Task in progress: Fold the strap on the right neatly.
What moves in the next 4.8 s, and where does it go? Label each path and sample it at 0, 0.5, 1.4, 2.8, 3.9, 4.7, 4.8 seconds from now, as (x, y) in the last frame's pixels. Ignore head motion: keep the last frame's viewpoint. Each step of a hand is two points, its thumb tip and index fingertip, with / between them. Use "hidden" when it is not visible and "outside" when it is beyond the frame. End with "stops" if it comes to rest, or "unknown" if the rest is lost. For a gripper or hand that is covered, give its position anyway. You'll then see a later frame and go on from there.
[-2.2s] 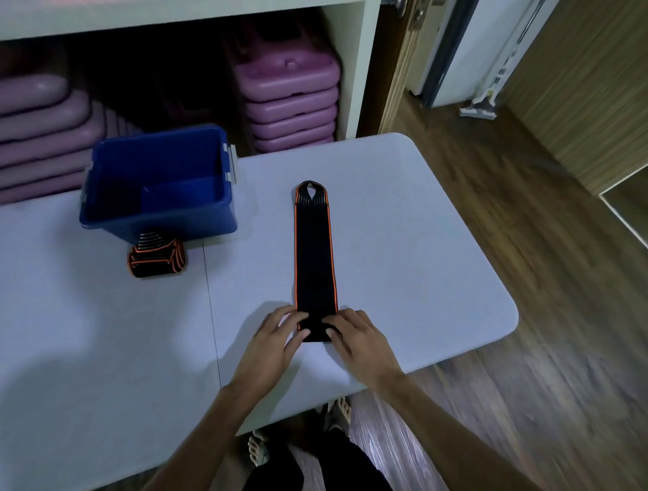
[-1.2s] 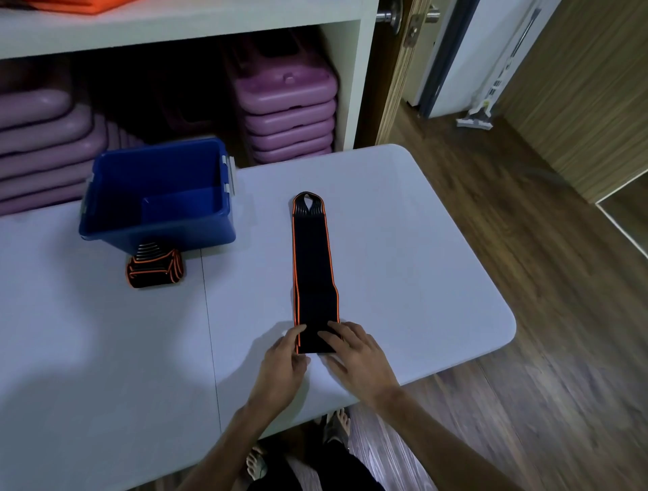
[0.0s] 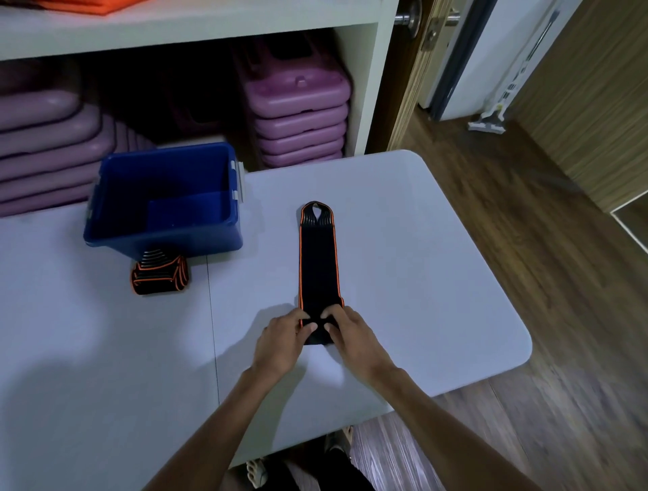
black strap with orange edges: (320, 274) (320, 272) (320, 272) (319, 263) stops
left hand: (313, 322)/(309, 320) (311, 311)/(293, 312) (328, 257)/(321, 234) (316, 312)/(309, 304) (318, 312)/(310, 294) (308, 289)/(294, 297) (306, 286)/(289, 284)
right hand: (332, 322)/(324, 317) (329, 339)/(326, 314) (335, 330)/(325, 317) (328, 306)/(322, 297) (330, 307)/(324, 295) (327, 307)/(331, 285) (329, 316)/(331, 291)

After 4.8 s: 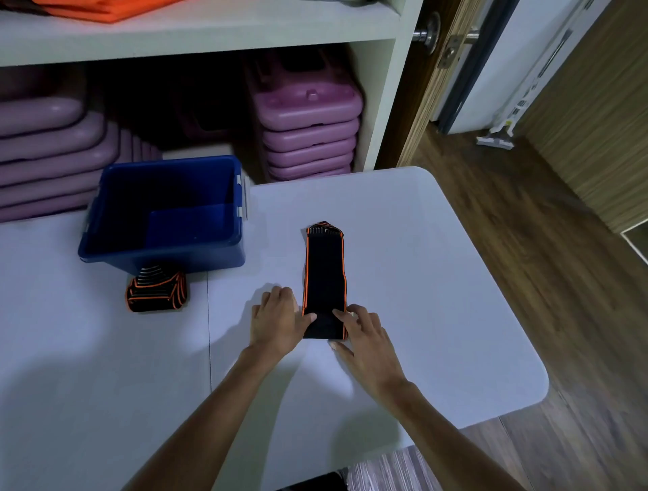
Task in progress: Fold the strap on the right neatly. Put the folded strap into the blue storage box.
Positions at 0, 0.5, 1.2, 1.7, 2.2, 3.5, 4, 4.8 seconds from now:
black strap with orange edges: (325, 281) (324, 278) (320, 283) (326, 284) (327, 292) (317, 297) (233, 297) (199, 296)
left hand: (310, 310)/(292, 306) (315, 321)/(313, 308) (312, 309)/(312, 294) (329, 322)/(314, 296) (318, 294)/(306, 306) (315, 307)/(304, 281) (230, 317)/(220, 285) (163, 298)/(171, 274)
right hand: (333, 343)/(336, 315) (339, 317)/(335, 310) (335, 298)/(332, 290) (334, 318)/(334, 299) (341, 294)/(344, 304) (326, 305)/(325, 292) (247, 312)/(238, 278) (206, 314)/(208, 283)

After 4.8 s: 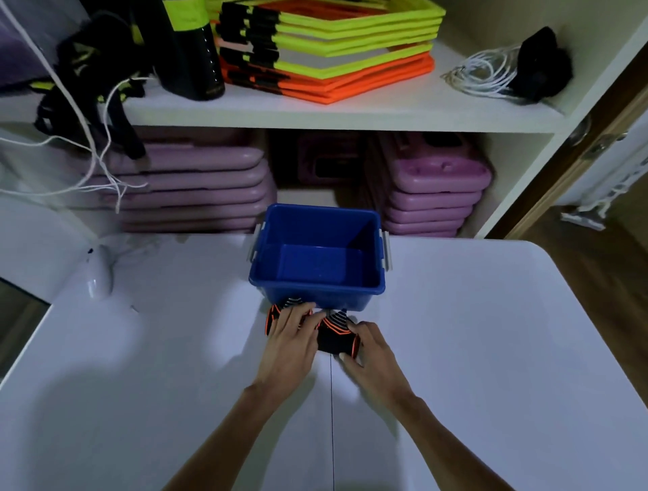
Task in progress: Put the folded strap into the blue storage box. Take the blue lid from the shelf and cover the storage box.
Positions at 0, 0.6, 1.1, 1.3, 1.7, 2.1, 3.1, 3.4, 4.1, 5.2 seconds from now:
black strap with orange edges: (337, 335) (307, 240) (291, 245) stops
black strap with orange edges: (281, 317) (281, 317) (281, 317) (281, 317) (281, 317) (291, 320) (328, 251) (334, 251) (330, 239) hidden
left hand: (314, 332)/(324, 311) (276, 242)/(280, 236) (273, 248)/(273, 229) (272, 246)/(274, 230) (270, 245)/(273, 231) (271, 340)/(277, 311) (309, 268)/(311, 236) (323, 259)/(327, 236) (324, 235)/(320, 224) unknown
right hand: (341, 354)/(345, 324) (314, 255)/(321, 225) (304, 261)/(305, 241) (303, 260)/(304, 238) (309, 251)/(317, 225) (308, 339)/(309, 309) (338, 270)/(341, 236) (348, 253)/(345, 244) (332, 247)/(338, 226) unknown

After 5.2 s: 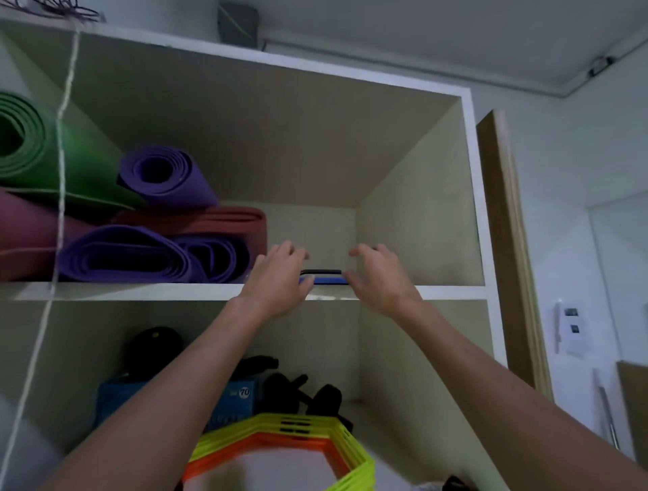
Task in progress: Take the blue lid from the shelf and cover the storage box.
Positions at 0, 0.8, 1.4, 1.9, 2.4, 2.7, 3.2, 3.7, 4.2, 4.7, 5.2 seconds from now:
blue box lid with handle: (324, 279) (318, 280) (321, 283) (297, 408) outside outside outside outside outside outside outside
left hand: (313, 273)/(306, 254) (309, 266)/(290, 271) (305, 266)/(292, 264) (268, 393)/(252, 363) outside outside outside outside outside outside outside
right hand: (346, 269)/(351, 252) (340, 250)/(346, 256) (334, 276)/(342, 270) (328, 382)/(335, 350) outside outside outside outside outside outside outside

